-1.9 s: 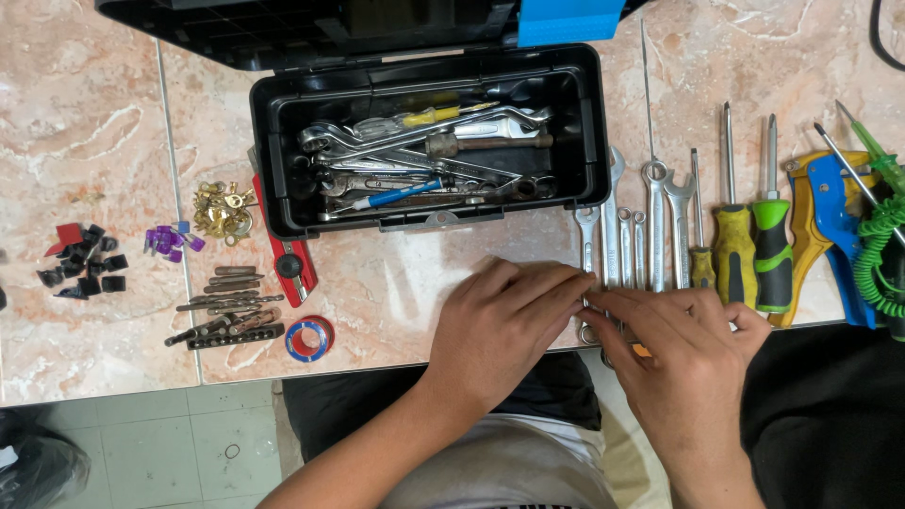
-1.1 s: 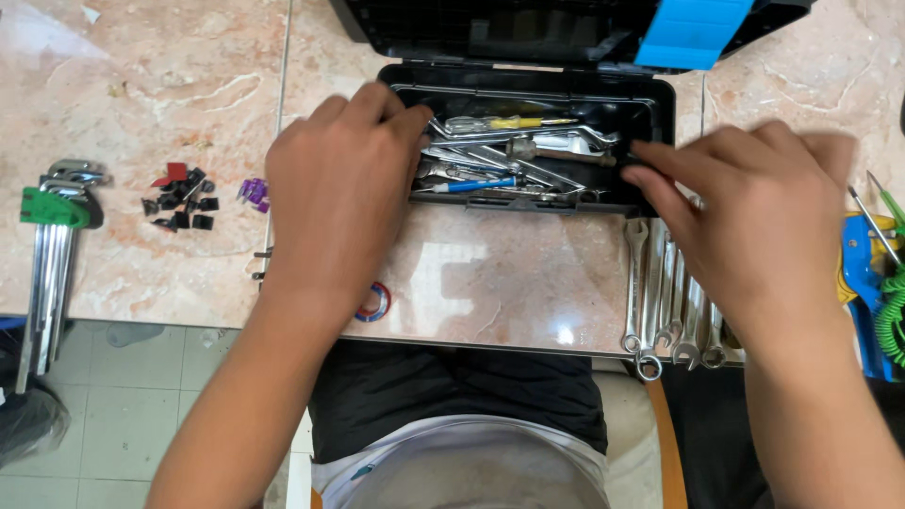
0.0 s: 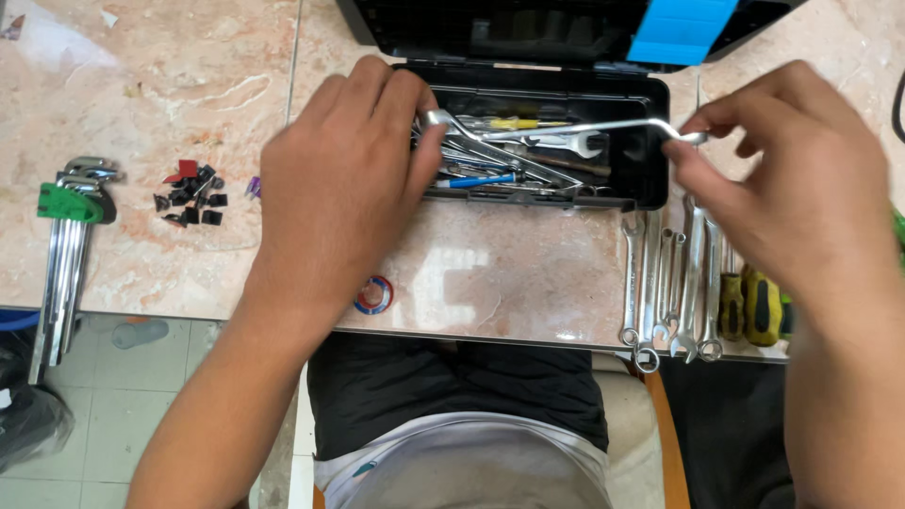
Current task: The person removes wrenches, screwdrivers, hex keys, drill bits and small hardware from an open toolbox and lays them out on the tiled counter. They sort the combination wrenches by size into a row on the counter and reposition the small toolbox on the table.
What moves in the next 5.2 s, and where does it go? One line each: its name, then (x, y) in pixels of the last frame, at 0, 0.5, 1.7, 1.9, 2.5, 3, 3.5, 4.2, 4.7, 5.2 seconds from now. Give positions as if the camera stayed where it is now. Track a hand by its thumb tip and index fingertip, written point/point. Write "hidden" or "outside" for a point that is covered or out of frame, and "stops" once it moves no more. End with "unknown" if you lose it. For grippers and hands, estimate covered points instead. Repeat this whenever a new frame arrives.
long offset ring wrench: (563, 129) (826, 189) (789, 145) (798, 140) (809, 135) stops
small combination wrench: hidden hidden hidden hidden hidden hidden hidden (497, 131) (774, 154) (865, 163)
left hand: (436, 130)/(416, 112) (693, 177)/(666, 178) (680, 132)/(691, 126) (685, 131)/(697, 124) (540, 141)/(529, 124) (406, 126)/(413, 120) (393, 135)/(406, 139) (457, 119)/(456, 107) (687, 147)/(670, 130) (774, 151)/(779, 143)
right hand: (681, 155)/(709, 133) outside (889, 146)/(886, 138) (899, 140)/(895, 133) (789, 204)/(791, 184) (572, 186)/(570, 158) (560, 159)/(561, 132) (553, 160)/(551, 130) (784, 172)/(778, 144) outside

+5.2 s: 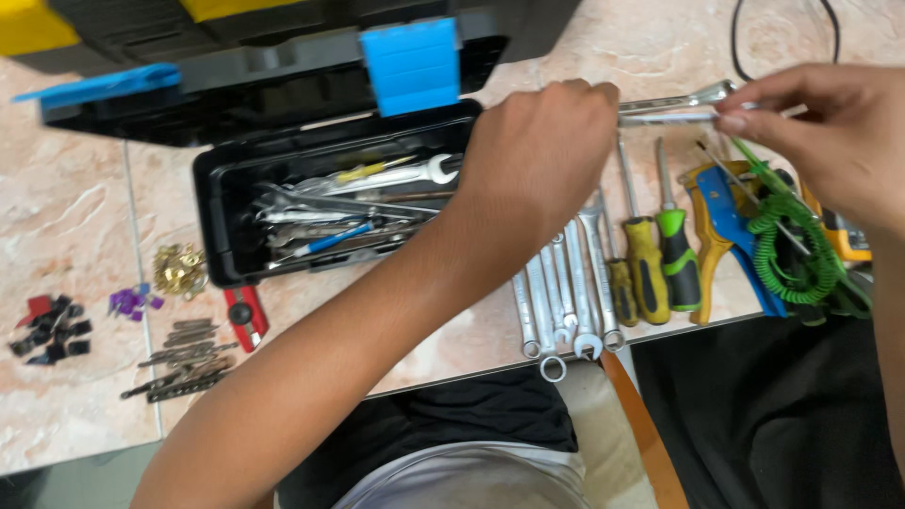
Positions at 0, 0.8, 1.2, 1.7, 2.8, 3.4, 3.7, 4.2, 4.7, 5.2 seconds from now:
small combination wrench: (667, 117) (605, 92) (614, 84) (608, 89) stops
large combination wrench: (353, 206) (353, 206) (353, 206) (353, 206) (353, 206) (329, 205) (306, 207) (395, 354) (387, 353) (386, 358)
left hand: (577, 132)/(581, 122) (551, 87)/(547, 82) (548, 77)/(554, 66) (457, 241)/(443, 231) (247, 216)/(254, 214) (214, 191)/(214, 177) (161, 243)/(146, 218) (288, 384)/(288, 344) (306, 398)/(289, 349) (311, 402)/(294, 349)
right hand: (726, 111)/(723, 98) (650, 80)/(643, 73) (656, 56)/(648, 53) (485, 199)/(479, 172) (437, 208)/(439, 191) (431, 209)/(425, 189) (452, 199)/(460, 178) (501, 352)/(491, 318) (486, 358)/(474, 327) (479, 364)/(461, 328)

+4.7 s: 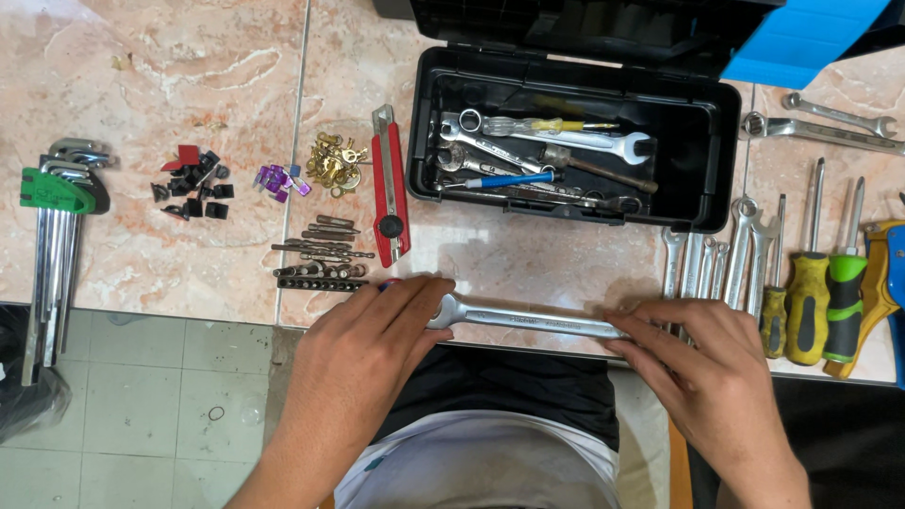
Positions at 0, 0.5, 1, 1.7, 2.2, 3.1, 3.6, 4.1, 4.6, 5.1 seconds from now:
clear and yellow tester screwdriver: (549, 124) (549, 124) (549, 124) (549, 124) (549, 124) (557, 150) (567, 141) (536, 316) stops
left hand: (441, 339)/(442, 284) (440, 343)/(442, 284) (438, 349)/(437, 291) (437, 346)/(435, 294) (456, 294)/(456, 256) (464, 150)/(484, 149) (455, 139)/(482, 130) (456, 334)/(487, 293) (457, 335)/(486, 297) (476, 285)/(473, 253)
right hand: (620, 356)/(619, 321) (608, 359)/(601, 317) (605, 363)/(601, 321) (627, 360)/(632, 319) (689, 269)/(694, 248) (624, 167)/(638, 142) (643, 161)/(661, 140) (606, 337)/(605, 315) (601, 333)/(594, 314) (657, 290)/(654, 265)

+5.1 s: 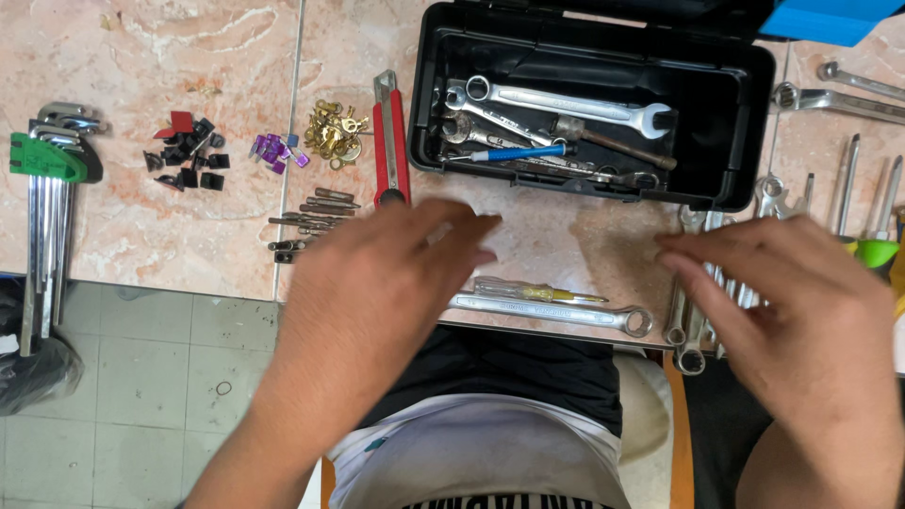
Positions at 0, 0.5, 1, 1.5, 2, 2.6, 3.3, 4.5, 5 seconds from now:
dark socket extension bar: (615, 144) (615, 149) (611, 153) (639, 143) (552, 275) stops
medium combination wrench: (568, 105) (568, 105) (568, 105) (568, 105) (568, 105) (568, 105) (568, 105) (606, 103) (623, 209)
left hand: (483, 261)/(480, 228) (535, 99)/(547, 100) (527, 99)/(532, 121) (549, 143)/(547, 110) (487, 288)/(495, 253) (488, 283)/(490, 256) (504, 121)/(505, 93) (481, 70)/(489, 83) (502, 206)/(527, 168)
right hand: (677, 269)/(675, 243) (662, 155)/(673, 138) (654, 170)/(657, 151) (684, 176)/(700, 150) (587, 294)/(579, 266) (589, 299)/(575, 268) (702, 145)/(724, 122) (662, 136)/(690, 119) (710, 263)/(723, 224)

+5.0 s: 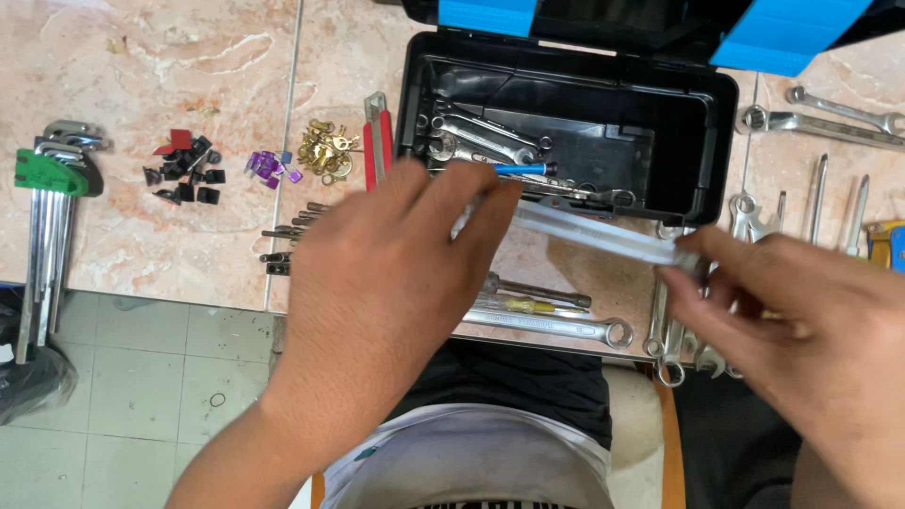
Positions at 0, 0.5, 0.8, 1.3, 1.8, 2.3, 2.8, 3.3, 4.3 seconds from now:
medium combination wrench: (587, 233) (523, 264) (518, 273) stops
short shiny combination wrench: (492, 123) (492, 123) (492, 123) (492, 123) (492, 123) (496, 139) (507, 121) (559, 141) (528, 253)
left hand: (476, 231)/(497, 196) (430, 278)/(455, 239) (423, 296)/(453, 252) (417, 299)/(449, 253) (455, 179)/(445, 163) (418, 104)/(422, 125) (421, 101)/(431, 113) (487, 141)/(477, 131) (462, 257)/(456, 239)
right hand: (677, 281)/(688, 244) (581, 290)/(587, 264) (584, 295)/(585, 269) (591, 300)/(587, 272) (622, 222)/(625, 189) (554, 161)/(561, 142) (566, 149)/(572, 114) (636, 170)/(650, 151) (612, 266)/(604, 249)

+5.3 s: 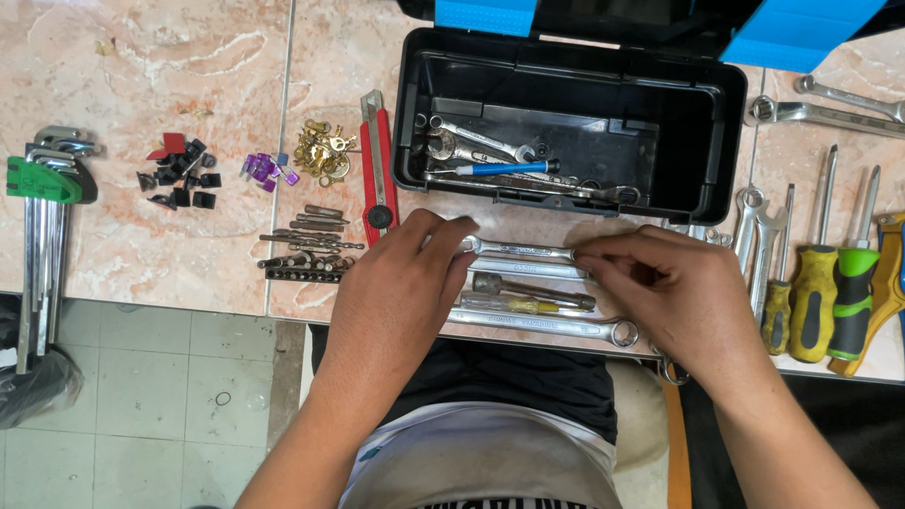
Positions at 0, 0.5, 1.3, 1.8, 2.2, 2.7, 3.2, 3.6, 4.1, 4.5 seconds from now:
short matte combination wrench: (482, 139) (482, 139) (520, 154) (530, 149) (538, 145) (573, 150) (540, 270) (536, 245) (533, 239) (533, 236)
left hand: (466, 260)/(464, 234) (439, 255)/(446, 219) (452, 127)/(453, 143) (439, 136)/(447, 152) (459, 132)/(462, 143) (453, 171)/(464, 155) (489, 276)/(492, 245) (455, 251)/(476, 237) stops
right hand: (584, 268)/(582, 247) (634, 257)/(625, 237) (555, 159)/(548, 146) (557, 155)/(564, 131) (558, 164)/(560, 138) (646, 177)/(655, 143) (614, 282)/(616, 264) (604, 262)/(594, 242) (595, 260)/(584, 235) (614, 268)/(593, 233)

